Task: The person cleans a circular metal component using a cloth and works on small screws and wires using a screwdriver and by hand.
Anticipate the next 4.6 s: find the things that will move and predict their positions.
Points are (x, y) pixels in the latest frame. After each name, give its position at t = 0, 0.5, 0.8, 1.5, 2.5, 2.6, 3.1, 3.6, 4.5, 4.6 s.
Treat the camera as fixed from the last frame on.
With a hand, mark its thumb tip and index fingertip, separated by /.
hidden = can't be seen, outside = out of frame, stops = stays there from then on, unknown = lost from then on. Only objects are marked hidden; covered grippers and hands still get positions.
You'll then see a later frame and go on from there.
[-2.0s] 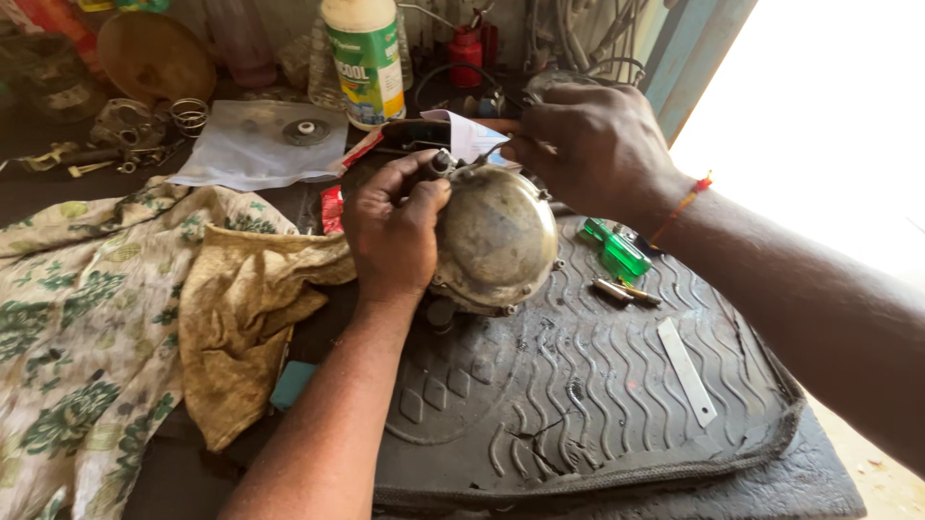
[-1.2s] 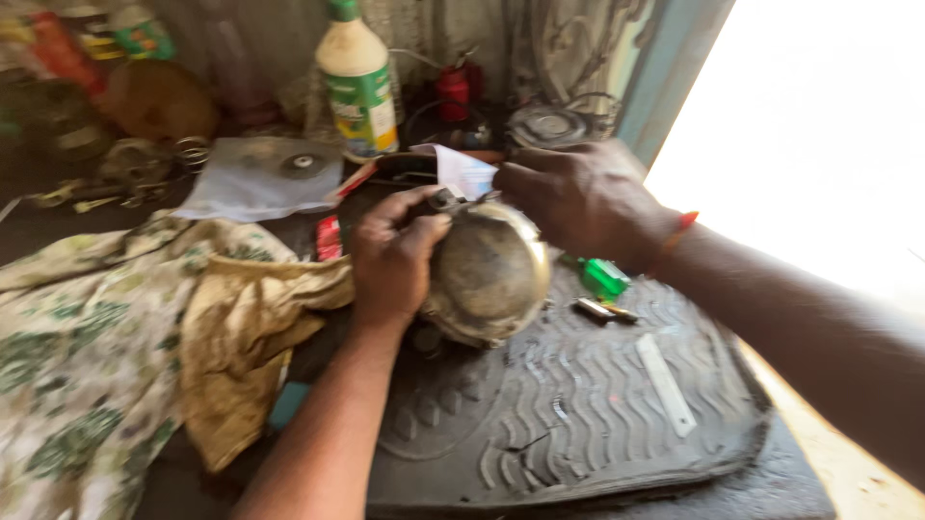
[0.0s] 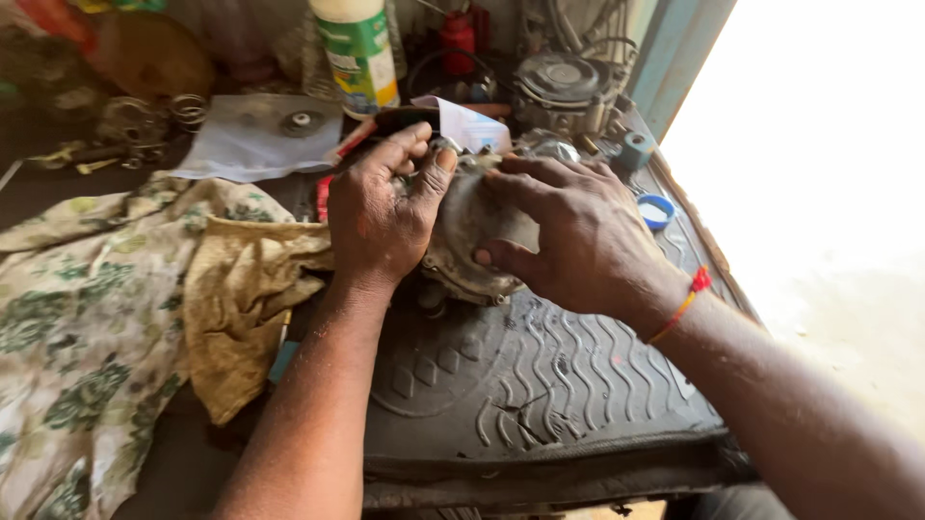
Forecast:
round metal housing: (474, 231) (479, 228) (490, 231) (519, 278) (435, 263) (443, 254) (482, 213) (424, 252) (458, 224) (429, 246)
tan cleaning rag: (249, 300) (292, 270) (244, 232) (548, 185) (482, 242) (471, 248) (517, 290) (477, 245) (526, 247) (483, 255)
left hand: (450, 154)/(424, 127) (309, 269)/(295, 240) (188, 153)/(184, 137) (475, 104)/(494, 92) (435, 145)/(447, 144) (431, 141)/(447, 143) (437, 136)/(448, 135) (416, 122)/(441, 153) (443, 132)/(454, 135) (446, 129)/(457, 132)
right hand: (485, 254)/(489, 178) (489, 255)/(498, 181) (492, 254)/(501, 182) (614, 122)/(582, 104) (470, 290)/(443, 188) (461, 287)/(431, 196) (528, 381)/(463, 295) (476, 287)/(427, 213) (519, 306)/(484, 223) (489, 305)/(449, 229)

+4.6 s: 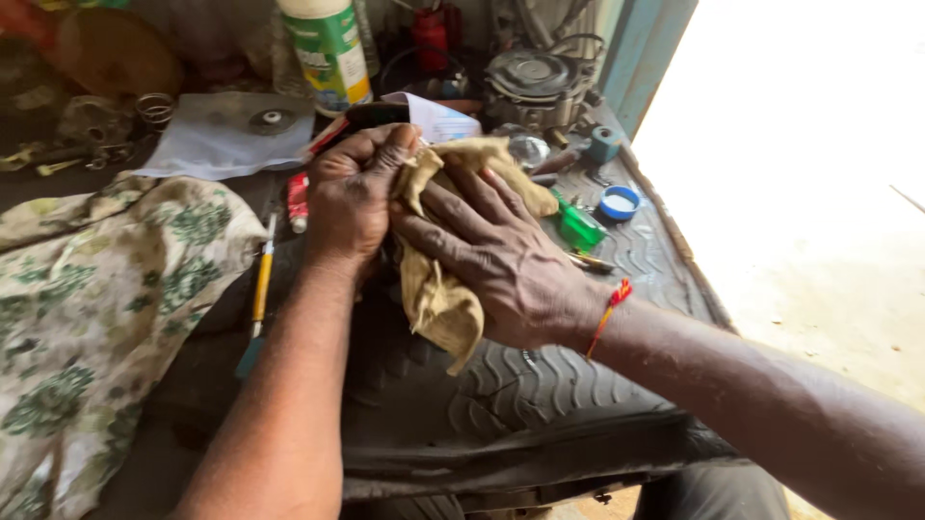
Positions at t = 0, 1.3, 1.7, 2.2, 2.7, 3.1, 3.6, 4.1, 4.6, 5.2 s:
round metal housing: (397, 246) hidden (401, 265) (415, 208) (426, 223) (425, 211) (385, 163) (448, 167) (453, 170) (393, 166)
tan cleaning rag: (445, 253) (431, 216) (436, 221) (464, 209) (501, 109) (505, 185) (575, 210) (480, 284) (489, 258) (554, 197)
left hand: (409, 128)/(422, 131) (383, 124)/(407, 154) (399, 129)/(403, 145) (391, 133)/(400, 152) (362, 137)/(368, 150) (355, 138)/(360, 170) (250, 134)/(282, 150) (319, 129)/(343, 124) (323, 137)/(413, 123) (284, 146)/(357, 127)
right hand: (458, 303)/(414, 228) (409, 278)/(387, 203) (443, 257)/(418, 173) (492, 209)/(486, 170) (503, 97)/(483, 116) (507, 194)/(488, 199) (617, 182)/(595, 167) (480, 243)/(470, 212) (479, 256)/(508, 175) (521, 209)/(574, 105)

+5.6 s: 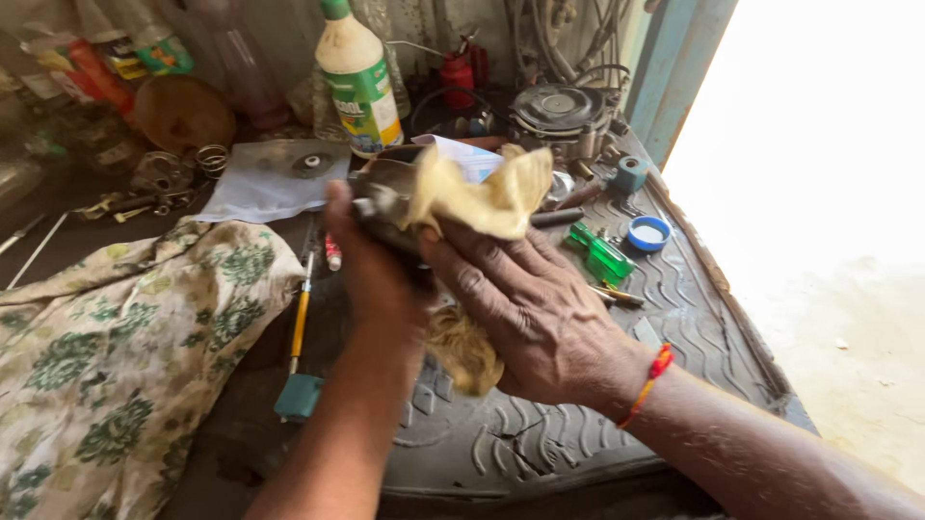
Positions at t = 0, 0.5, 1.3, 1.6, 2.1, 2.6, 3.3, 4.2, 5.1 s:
round metal housing: (390, 209) (377, 197) (514, 248) (500, 256) (500, 256) (500, 256) (500, 256) (500, 256) (532, 252)
tan cleaning rag: (474, 224) (552, 209) (649, 162) (684, 150) (420, 223) (364, 255) (321, 221) (238, 233) (238, 233)
blue cylindrical coil: (299, 396) (299, 396) (299, 396) (299, 396) (299, 396) (299, 396) hidden (303, 401) (274, 342)
left hand: (329, 190)/(397, 174) (264, 167)/(345, 131) (558, 278)/(486, 151) (445, 218)/(413, 112) (284, 204)/(430, 171) (286, 194)/(403, 138) (310, 185)/(349, 158) (335, 398)/(287, 361) (516, 323)/(402, 204)
right hand: (466, 342)/(436, 233) (527, 238)/(547, 177) (665, 152)/(669, 114) (686, 164)/(704, 102) (409, 251)/(407, 132) (389, 332)/(354, 195) (370, 314)/(359, 211) (497, 192)/(482, 159) (678, 36)/(672, 33)

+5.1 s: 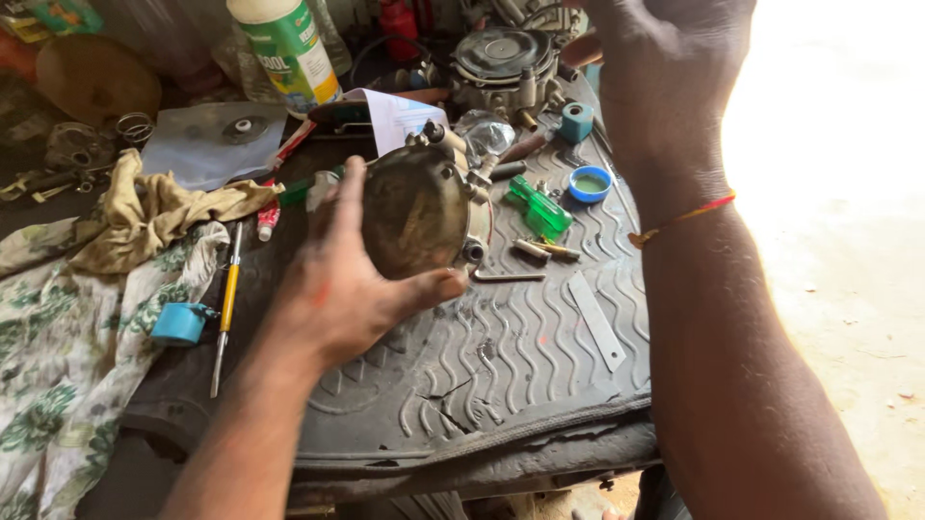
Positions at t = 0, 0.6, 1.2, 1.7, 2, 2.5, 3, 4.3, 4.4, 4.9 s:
round metal housing: (419, 214) (466, 215) (478, 210) (469, 201) (470, 227) (465, 221) (464, 227) (424, 248) stops
brass adjusting screw: (558, 250) (558, 250) (558, 250) (558, 250) (558, 250) (558, 250) (558, 250) (555, 241) (543, 223) (562, 143)
left hand: (449, 293)/(342, 173) (441, 316)/(429, 123) (388, 287)/(482, 148) (430, 315)/(417, 139) (474, 279)/(406, 132) (441, 294)/(448, 125) (446, 261)/(456, 152) (351, 164)/(337, 149) (317, 157)/(314, 149) (235, 225)/(228, 212)
right hand: outside outside outside outside outside outside (539, 29)/(539, 31) (569, 236)/(573, 219) (562, 211)/(568, 195) (592, 159)/(588, 156)

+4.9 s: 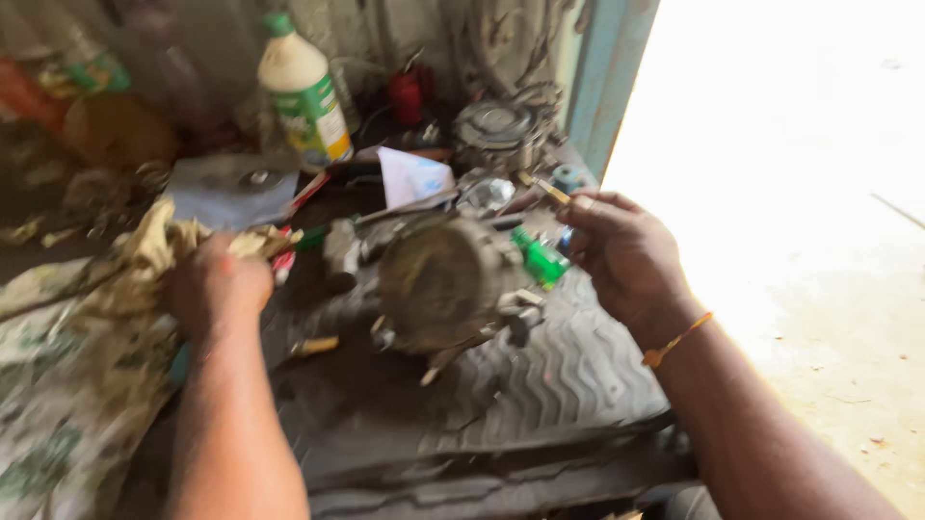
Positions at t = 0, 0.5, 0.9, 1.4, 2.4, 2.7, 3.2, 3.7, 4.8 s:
tan cleaning rag: (166, 253) (278, 165) (442, 238) (344, 193) (419, 213) (364, 203) (328, 210) (275, 217) (275, 217)
brass adjusting screw: (554, 192) (517, 187) (493, 193) (462, 201) (467, 197) (469, 196) (478, 176) (463, 213) (304, 189)
left hand: (238, 264)/(231, 251) (281, 189)/(268, 162) (447, 225)/(438, 202) (329, 188)/(326, 164) (409, 214)/(416, 225) (325, 180)/(351, 176) (260, 200)/(266, 173) (445, 231)/(423, 189) (310, 191)/(298, 185)
right hand: (580, 206)/(575, 203) (545, 206)/(542, 196) (471, 214)/(464, 203) (498, 201)/(497, 188) (463, 212)/(487, 244) (504, 172)/(505, 223) (508, 181)/(501, 189) (492, 214)/(486, 201) (370, 217)/(365, 200)

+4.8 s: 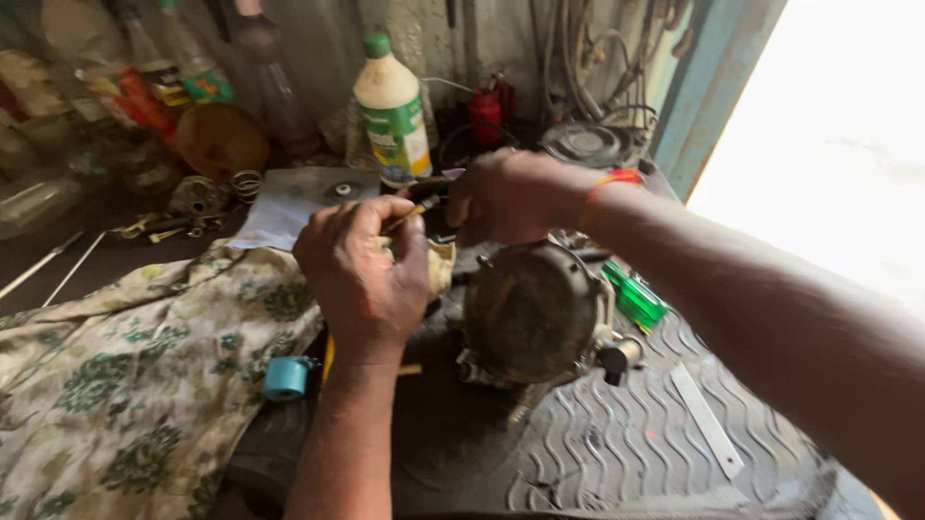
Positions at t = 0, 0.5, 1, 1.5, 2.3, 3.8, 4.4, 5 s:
tan cleaning rag: (437, 266) (437, 266) (437, 266) (487, 240) (509, 242) (542, 229) (526, 236) (537, 251)
brass adjusting screw: (412, 214) (407, 213) (419, 221) (469, 255) hidden (520, 248) hidden hidden
left hand: (417, 216)/(407, 209) (416, 215)/(407, 214) (424, 218)/(413, 222) (472, 253)/(464, 249) (499, 240)/(497, 229) (524, 253)/(513, 227) (518, 256)/(506, 244) (524, 259)/(513, 243)
right hand: (461, 243)/(455, 224) (448, 176)/(449, 173) (456, 243)/(468, 236) (524, 208)/(524, 204) (514, 239)/(514, 223) (532, 230)/(548, 211) (534, 246)/(537, 228) (544, 246)/(550, 236)

